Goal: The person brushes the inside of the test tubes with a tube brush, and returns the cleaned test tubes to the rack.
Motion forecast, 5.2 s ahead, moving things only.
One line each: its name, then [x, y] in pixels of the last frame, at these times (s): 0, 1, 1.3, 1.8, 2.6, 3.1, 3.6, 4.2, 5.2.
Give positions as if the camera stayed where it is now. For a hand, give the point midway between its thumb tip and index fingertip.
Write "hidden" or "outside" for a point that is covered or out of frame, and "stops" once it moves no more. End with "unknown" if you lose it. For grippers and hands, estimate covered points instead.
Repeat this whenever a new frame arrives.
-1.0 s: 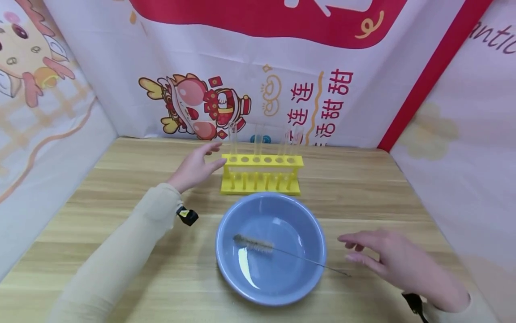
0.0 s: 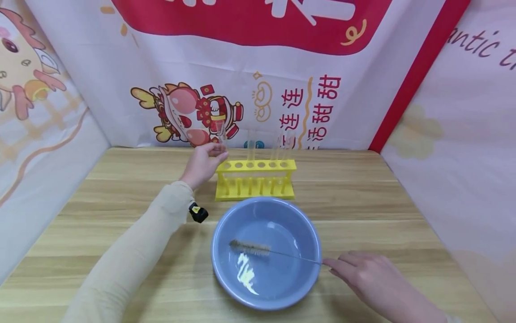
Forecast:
clear glass test tube: [221, 144] [187, 188] [192, 203] [195, 218] [203, 232] [206, 235] [208, 233] [213, 233] [235, 248]
wire-handled tube brush: [287, 256] [324, 216] [318, 221] [315, 229] [307, 239] [301, 240] [295, 241] [288, 243] [260, 252]
left hand: [225, 151] [187, 194] [193, 204] [198, 215] [202, 231] [204, 237] [210, 235] [215, 236] [239, 250]
right hand: [323, 268] [376, 233] [371, 238] [368, 241] [358, 248] [348, 249] [341, 251] [335, 255] [309, 264]

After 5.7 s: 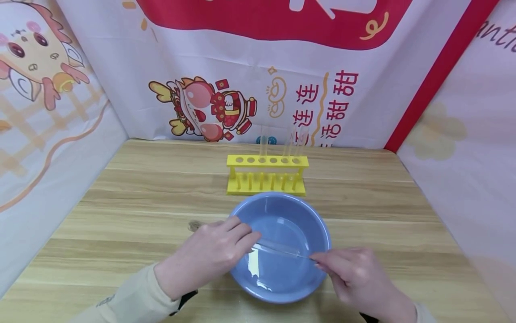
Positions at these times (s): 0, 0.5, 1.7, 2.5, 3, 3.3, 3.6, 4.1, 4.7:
clear glass test tube: [248, 240] [245, 238] [248, 232] [245, 232] [242, 234] [241, 234] [240, 233] [238, 231] [234, 228]
wire-handled tube brush: [263, 246] [260, 241] [273, 236] [282, 239] [287, 243] [291, 243] [294, 243] [300, 240] [309, 241]
left hand: [250, 243] [250, 242] [250, 237] [247, 237] [244, 239] [243, 240] [240, 238] [236, 233] [233, 232]
right hand: [309, 261] [313, 248] [323, 237] [329, 245] [334, 249] [336, 252] [340, 251] [347, 249] [358, 252]

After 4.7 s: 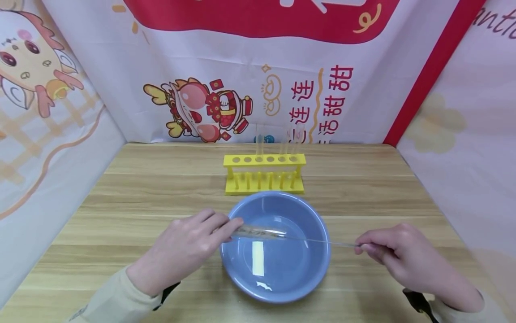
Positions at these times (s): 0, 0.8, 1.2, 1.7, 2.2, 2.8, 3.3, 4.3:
wire-handled tube brush: [306, 240] [310, 237] [311, 238] [309, 231] [309, 231] [309, 235] [301, 235] [281, 237]
left hand: [230, 233] [227, 230] [227, 231] [228, 228] [226, 229] [231, 233] [233, 234] [240, 236]
right hand: [355, 249] [360, 247] [361, 246] [363, 238] [374, 231] [375, 236] [369, 241] [348, 244]

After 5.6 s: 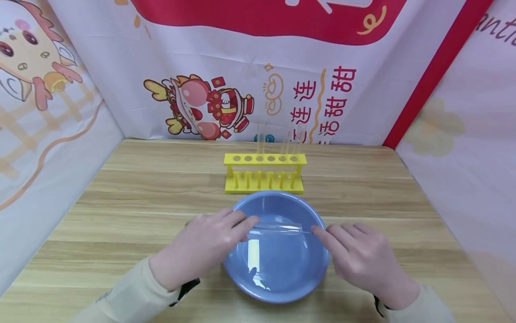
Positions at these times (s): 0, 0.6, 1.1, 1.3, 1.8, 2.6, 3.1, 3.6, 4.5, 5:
clear glass test tube: [244, 227] [246, 223] [242, 222] [241, 221] [238, 221] [235, 224] stops
wire-handled tube brush: [261, 229] [266, 226] [275, 227] [278, 227] [285, 228] [299, 230] [306, 232] [309, 233] [313, 235] [316, 236]
left hand: [248, 231] [245, 232] [243, 230] [240, 230] [236, 228] [234, 230] stops
right hand: [319, 231] [318, 223] [326, 221] [332, 223] [343, 224] [353, 231] [363, 235] [367, 237] [372, 239] [377, 241]

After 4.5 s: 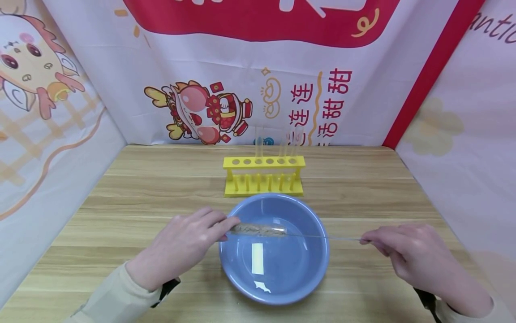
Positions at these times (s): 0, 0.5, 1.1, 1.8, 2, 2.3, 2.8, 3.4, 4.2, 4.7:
clear glass test tube: [230, 227] [231, 228] [230, 227] [245, 237] [249, 239] [249, 236] [244, 230] [243, 229] [236, 224] [233, 223]
wire-handled tube brush: [311, 236] [313, 237] [312, 240] [287, 246] [277, 246] [267, 241] [262, 234] [271, 232] [284, 226] [290, 225]
left hand: [229, 232] [228, 232] [228, 228] [246, 238] [247, 239] [248, 234] [245, 234] [244, 236] [237, 230] [233, 228]
right hand: [369, 239] [374, 240] [372, 248] [340, 251] [328, 249] [318, 250] [314, 230] [323, 229] [340, 224] [348, 225]

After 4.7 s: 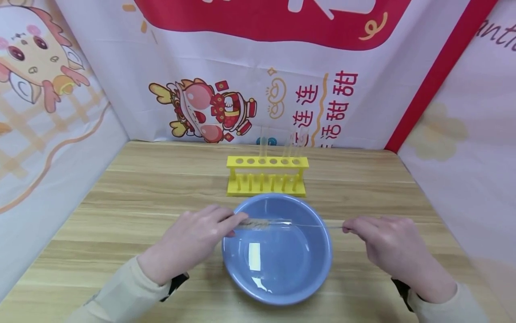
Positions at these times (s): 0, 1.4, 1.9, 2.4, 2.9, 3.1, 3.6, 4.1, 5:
clear glass test tube: [237, 222] [229, 223] [228, 222] [227, 222] [225, 223] [224, 223] [221, 222] [218, 221] [213, 219]
wire-handled tube brush: [295, 225] [304, 229] [304, 229] [304, 228] [307, 230] [309, 229] [312, 229] [316, 229] [328, 229]
left hand: [237, 227] [230, 227] [227, 226] [226, 227] [226, 227] [225, 228] [222, 226] [216, 225] [211, 222]
right hand: [353, 227] [358, 234] [356, 234] [356, 233] [358, 234] [358, 233] [358, 232] [361, 232] [375, 233]

